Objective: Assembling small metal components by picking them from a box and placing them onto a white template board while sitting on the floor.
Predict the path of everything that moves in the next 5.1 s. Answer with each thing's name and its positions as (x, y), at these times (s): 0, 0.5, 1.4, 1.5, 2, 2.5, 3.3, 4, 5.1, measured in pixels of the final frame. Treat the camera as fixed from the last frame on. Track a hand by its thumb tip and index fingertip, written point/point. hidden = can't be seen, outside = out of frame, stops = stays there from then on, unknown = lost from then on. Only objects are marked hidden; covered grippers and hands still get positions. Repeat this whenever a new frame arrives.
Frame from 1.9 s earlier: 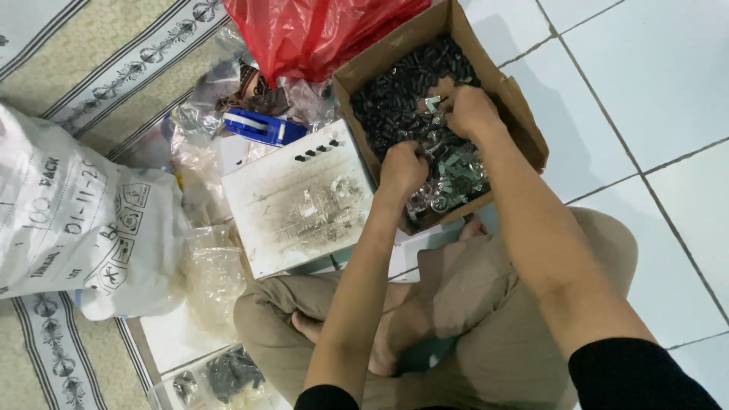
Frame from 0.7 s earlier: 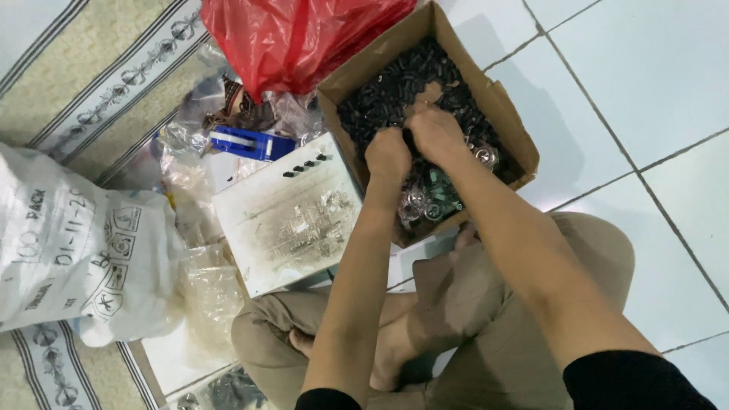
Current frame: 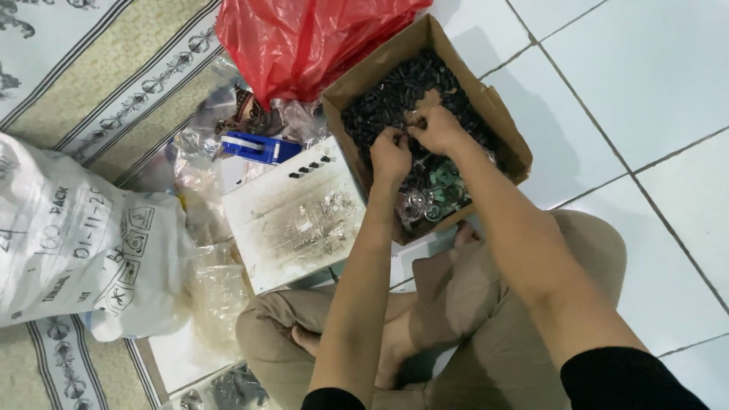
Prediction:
small black clip with metal insert: hidden hidden (337, 207) (335, 205) (333, 208) (323, 201) (286, 170) (299, 191) (299, 191)
left hand: (402, 139)/(404, 134) (391, 143)/(392, 137) (326, 218)/(327, 211) (326, 218)/(328, 210) (325, 217)/(323, 209) (318, 209)/(314, 200) (308, 198)/(284, 176) (310, 194)/(282, 175) (388, 292)/(383, 293)
right hand: (410, 130)/(411, 125) (409, 126)/(413, 125) (344, 202)/(339, 200) (343, 204)/(338, 202) (341, 207)/(339, 207) (327, 212)/(324, 200) (289, 171)/(283, 169) (282, 186)/(272, 181) (403, 310)/(408, 308)

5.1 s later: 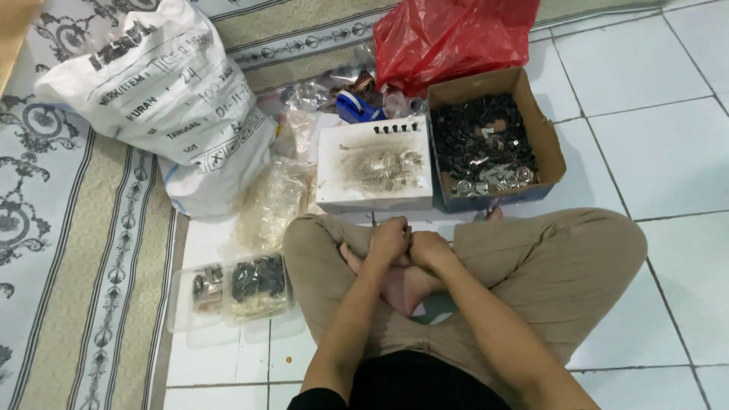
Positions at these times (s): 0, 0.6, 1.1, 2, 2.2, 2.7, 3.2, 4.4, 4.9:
left hand: (408, 229)/(402, 233) (408, 227)/(404, 223) (412, 240)/(415, 231) (449, 165)/(455, 161) (457, 171)/(462, 166) (458, 161)/(464, 159) (465, 165)/(466, 144) (453, 157)/(453, 155) (387, 144)/(391, 139)
right hand: (415, 246)/(417, 251) (428, 236)/(426, 233) (439, 235)/(432, 235) (491, 167)/(492, 163) (480, 143)/(479, 139) (476, 153)/(478, 145) (476, 171)/(476, 166) (467, 163)/(466, 164) (423, 149)/(420, 149)

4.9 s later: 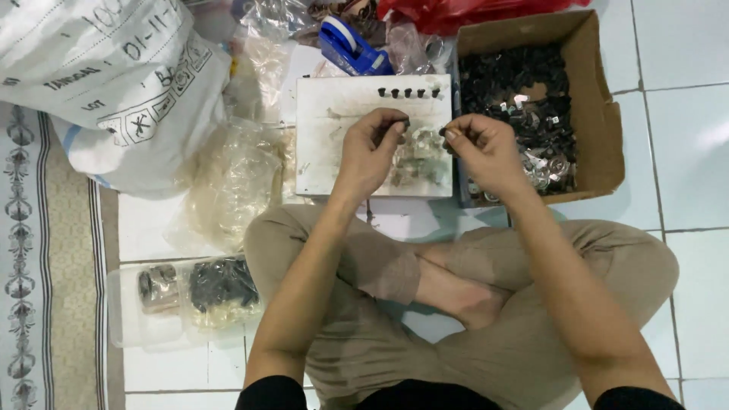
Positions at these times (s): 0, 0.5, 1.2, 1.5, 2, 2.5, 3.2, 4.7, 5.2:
small black clip with metal insert: (443, 132) (430, 131) (427, 131) (417, 118) (363, 74) (367, 81) (382, 92) stops
left hand: (400, 127)/(406, 118) (414, 138)/(418, 130) (422, 134)/(425, 125) (407, 124)/(412, 113) (368, 114)/(353, 85) (374, 112)/(366, 84) (395, 108)/(391, 128) (494, 104)/(490, 107) (516, 119)/(513, 122)
right hand: (449, 136)/(445, 136) (435, 132)/(432, 135) (436, 133)/(431, 136) (422, 127)/(423, 121) (371, 79)/(367, 69) (372, 88)/(369, 76) (548, 144)/(555, 132) (549, 123)/(547, 123) (534, 127)/(530, 125)

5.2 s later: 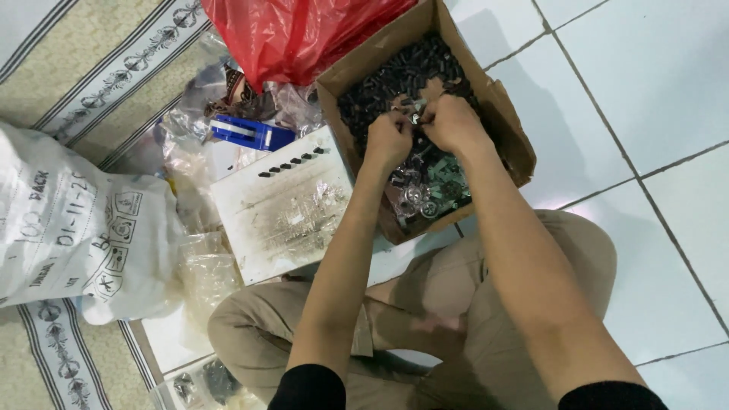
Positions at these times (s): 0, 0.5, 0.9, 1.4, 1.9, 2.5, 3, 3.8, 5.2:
small black clip with metal insert: hidden hidden hidden hidden (348, 158) (251, 192) (244, 202) (240, 197) (262, 164)
left hand: (406, 124)/(409, 123) (412, 124)/(420, 115) (416, 130)/(420, 121) (416, 130)/(415, 117) (276, 201)/(281, 190) (262, 192)/(260, 181) (262, 189)/(260, 179) (253, 191)/(247, 182) (284, 187)/(266, 164)
right hand: (425, 124)/(426, 119) (422, 125)/(427, 122) (430, 121)/(430, 125) (433, 114)/(432, 112) (360, 160)/(360, 156) (266, 188)/(267, 188) (253, 200)/(248, 200) (261, 188)/(261, 186) (277, 158)/(270, 153)

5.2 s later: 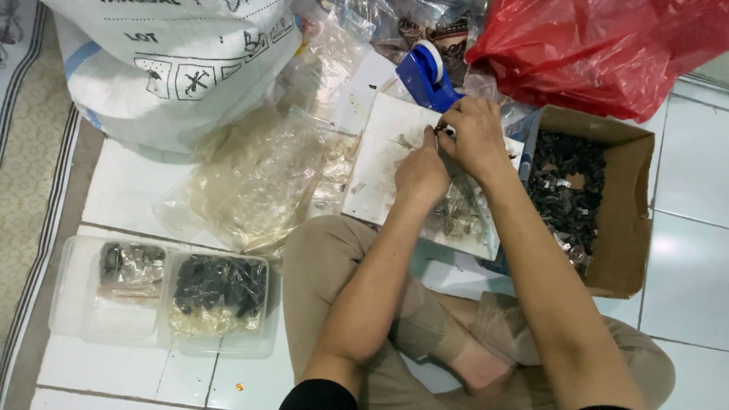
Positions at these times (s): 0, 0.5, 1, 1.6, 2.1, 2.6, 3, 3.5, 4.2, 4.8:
left hand: (438, 165)/(426, 130) (436, 170)/(421, 132) (495, 192)/(507, 166) (530, 207)/(534, 200) (544, 210)/(545, 203) (541, 211)/(538, 205) (522, 213)/(514, 214) (534, 204)/(533, 198) (492, 193)/(495, 186) (506, 196)/(513, 188)
right hand: (441, 137)/(444, 128) (454, 135)/(460, 121) (560, 255)/(566, 244) (549, 235)/(544, 226) (542, 217)/(536, 213) (540, 215)/(534, 215) (542, 220)/(538, 226) (568, 206)/(557, 201) (509, 199)/(506, 195) (511, 202)/(507, 199)

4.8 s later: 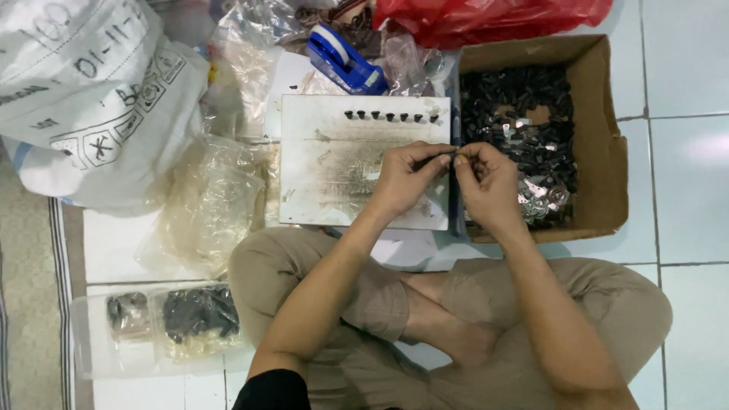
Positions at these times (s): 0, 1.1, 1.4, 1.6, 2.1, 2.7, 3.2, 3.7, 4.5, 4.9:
small black clip with metal insert: (454, 153) (335, 115) (337, 119) (337, 121) (348, 126) stops
left hand: (446, 159)/(452, 148) (333, 159)/(325, 119) (341, 153)/(333, 118) (343, 158)/(333, 122) (333, 151)/(310, 132) (510, 180)/(518, 170) (503, 135)/(509, 127) (520, 144)/(526, 137) (537, 169)/(534, 165) (514, 174)/(511, 173)
right hand: (460, 162)/(456, 159) (338, 117)/(337, 111) (341, 121)/(338, 113) (341, 126)/(336, 113) (517, 158)/(525, 142) (549, 193)/(552, 186) (562, 174)/(559, 168) (560, 166)/(556, 164) (545, 169)/(538, 171) (544, 178)/(539, 183)

